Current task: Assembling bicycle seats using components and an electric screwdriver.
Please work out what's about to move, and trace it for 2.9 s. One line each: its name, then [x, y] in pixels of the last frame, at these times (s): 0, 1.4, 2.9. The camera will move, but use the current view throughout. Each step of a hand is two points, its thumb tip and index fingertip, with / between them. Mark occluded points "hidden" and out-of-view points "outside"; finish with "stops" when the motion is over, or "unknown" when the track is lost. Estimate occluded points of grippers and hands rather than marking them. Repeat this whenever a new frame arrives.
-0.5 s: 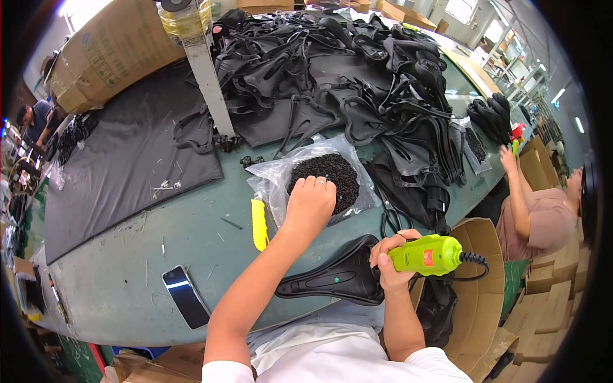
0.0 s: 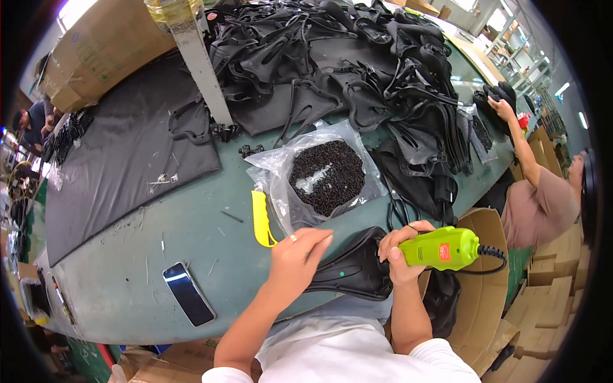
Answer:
lime green electric screwdriver: [437, 249] [424, 298] [428, 285]
left hand: [332, 241]/[325, 244] [334, 287]/[316, 294] [337, 295]/[334, 286]
right hand: [389, 249]/[414, 222] [365, 298]/[402, 269] [363, 311]/[388, 268]

